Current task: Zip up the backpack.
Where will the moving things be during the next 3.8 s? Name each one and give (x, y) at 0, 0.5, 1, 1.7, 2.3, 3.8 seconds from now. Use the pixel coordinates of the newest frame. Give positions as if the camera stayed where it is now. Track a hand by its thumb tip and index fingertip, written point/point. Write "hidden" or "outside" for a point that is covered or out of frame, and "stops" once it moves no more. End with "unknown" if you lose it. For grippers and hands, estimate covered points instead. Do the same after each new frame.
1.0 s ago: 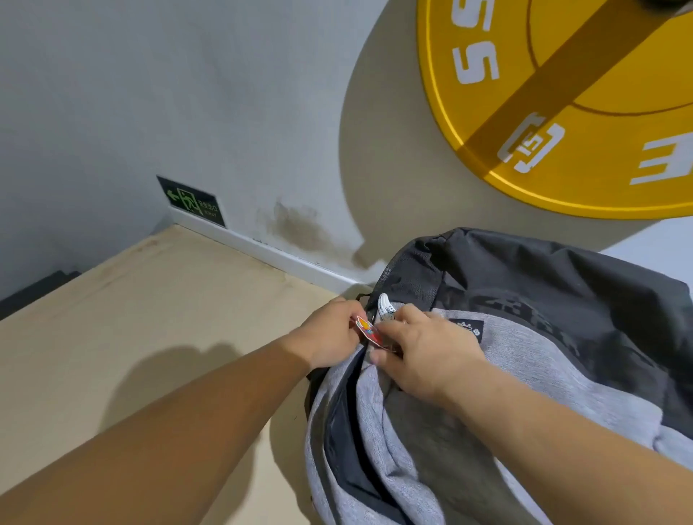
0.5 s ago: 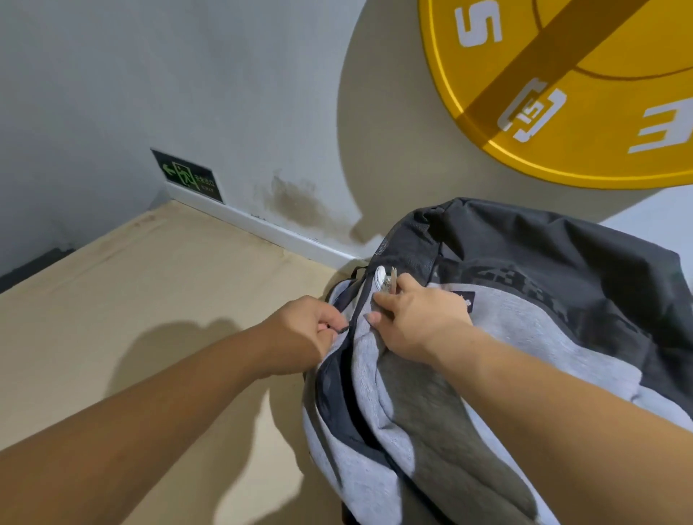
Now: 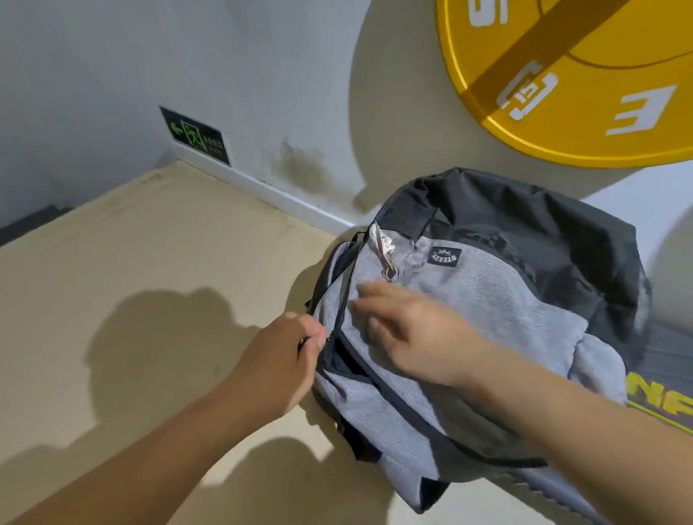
gray and black backpack: (476, 314) (476, 324) (483, 335) (479, 338) (484, 347) (647, 418)
left hand: (310, 334)/(315, 352) (365, 470)/(371, 472) (341, 384)/(362, 381) (312, 367)/(319, 371) (431, 445)/(409, 447) outside
right hand: (373, 321)/(353, 298) (362, 346)/(352, 322) (373, 416)/(368, 411) (465, 458)/(490, 472) (597, 458)/(634, 487) outside

